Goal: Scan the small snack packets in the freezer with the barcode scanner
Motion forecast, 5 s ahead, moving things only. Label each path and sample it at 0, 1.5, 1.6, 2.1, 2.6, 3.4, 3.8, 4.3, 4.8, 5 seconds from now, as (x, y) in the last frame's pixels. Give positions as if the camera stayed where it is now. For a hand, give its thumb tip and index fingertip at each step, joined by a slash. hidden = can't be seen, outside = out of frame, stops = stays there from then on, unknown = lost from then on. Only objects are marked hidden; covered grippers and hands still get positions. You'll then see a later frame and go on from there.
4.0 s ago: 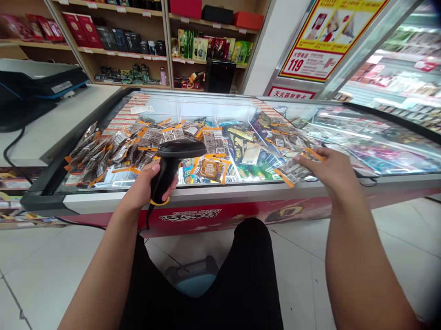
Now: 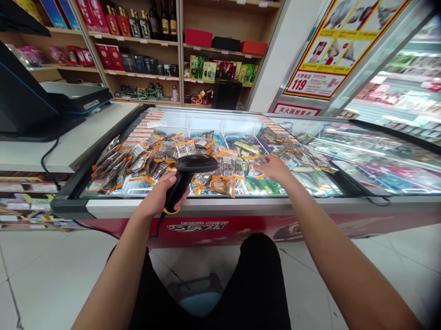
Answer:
orange-edged snack packet: (256, 167) (236, 165) (236, 165) (236, 165) hidden hidden hidden hidden hidden hidden
orange-edged snack packet: hidden hidden hidden (265, 164) (268, 149) (229, 148) (220, 149) (230, 161) stops
right hand: (250, 163)/(258, 159) (238, 151)/(239, 140) (258, 149)/(263, 144) (259, 164)/(269, 157) (255, 148)/(258, 145) (236, 132)/(224, 133) (221, 139)/(226, 141) (279, 155)/(288, 150) (275, 169)/(286, 165) (266, 165)/(274, 162)

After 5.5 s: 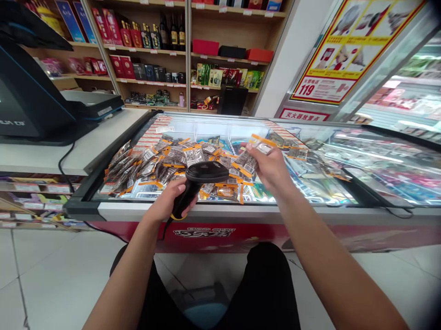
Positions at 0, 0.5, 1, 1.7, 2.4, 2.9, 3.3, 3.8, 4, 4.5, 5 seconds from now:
black barcode scanner: (197, 182) (197, 183) (198, 183) (196, 182) (196, 184) (195, 184) (196, 183) (190, 178) stops
orange-edged snack packet: (252, 158) (238, 155) (239, 155) (237, 162) (237, 162) (237, 162) (237, 162) hidden hidden hidden hidden
orange-edged snack packet: hidden hidden hidden hidden (309, 180) (299, 172) (287, 162) (254, 161) (246, 163) (243, 160) (256, 170)
left hand: (188, 184)/(194, 193) (187, 185)/(192, 197) (188, 185)/(193, 195) (187, 184)/(194, 192) (190, 186)/(196, 193) (189, 186)/(196, 192) (188, 186)/(194, 195) (179, 178)/(195, 188) stops
right hand: (245, 144)/(249, 143) (229, 143)/(233, 142) (231, 145)/(235, 143) (275, 154)/(287, 147) (300, 176)/(294, 173) unknown

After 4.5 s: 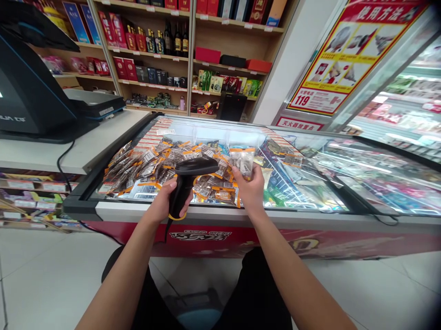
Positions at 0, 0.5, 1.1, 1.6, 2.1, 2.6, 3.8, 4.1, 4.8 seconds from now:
orange-edged snack packet: (242, 165) (260, 180) (273, 191) stops
orange-edged snack packet: hidden hidden (286, 161) (282, 160) (243, 160) hidden (253, 174) stops
orange-edged snack packet: hidden hidden hidden hidden hidden hidden (303, 176) (303, 181) (253, 160)
left hand: (179, 180)/(192, 188) (182, 180)/(191, 188) (185, 181)/(191, 190) (184, 182)/(191, 190) (184, 184)/(192, 193) stops
right hand: (234, 166)/(240, 166) (229, 149)/(232, 149) (279, 164)/(283, 166) (274, 153)/(274, 154) (258, 143)/(235, 148) unknown

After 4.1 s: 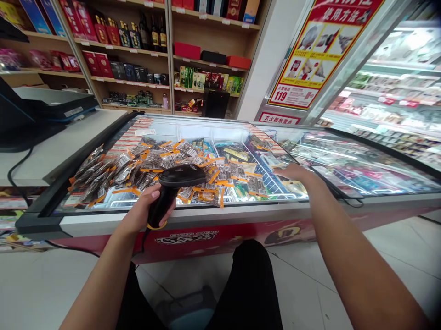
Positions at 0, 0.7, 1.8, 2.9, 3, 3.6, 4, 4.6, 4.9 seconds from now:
orange-edged snack packet: (283, 172) (232, 157) (240, 192) stops
orange-edged snack packet: hidden hidden (257, 146) (260, 156) (261, 157) (238, 154) (227, 157) (225, 157) hidden
right hand: (269, 174)/(277, 173) (244, 142)/(224, 148) (250, 151)/(256, 143) (252, 158)/(259, 158) (253, 160)/(260, 158) (242, 146)/(240, 146) (229, 150)/(224, 150) (227, 148)/(222, 151) unknown

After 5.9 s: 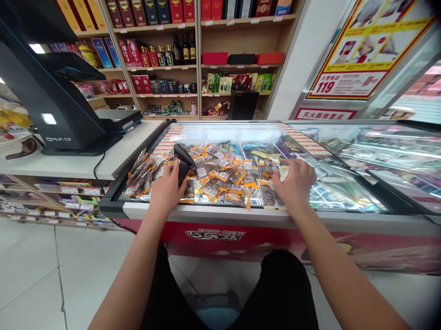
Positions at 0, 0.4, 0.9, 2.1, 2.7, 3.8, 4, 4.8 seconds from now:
black barcode scanner: (183, 162) (182, 163) (182, 163) (181, 166) (329, 174) (204, 149) (204, 148) (228, 157)
heap of orange-edged snack packets: (203, 174) (203, 174) (203, 174) (203, 174) (203, 174) (174, 167) (173, 168) (180, 173)
orange-edged snack packet: hidden hidden hidden hidden hidden (181, 212) (174, 269) (174, 269)
left hand: (183, 179)/(176, 162) (185, 182)/(179, 165) (211, 200)/(185, 161) (132, 194)/(128, 188) (133, 181)/(128, 167) (157, 168)/(153, 159) (153, 165)/(147, 156) (177, 207)/(171, 179)
right hand: (276, 171)/(281, 162) (279, 169)/(283, 153) (227, 200)/(241, 162) (174, 179)/(184, 183) (309, 190)/(307, 190) (199, 157)/(201, 159) (199, 156)/(201, 158) (223, 160)/(230, 165)

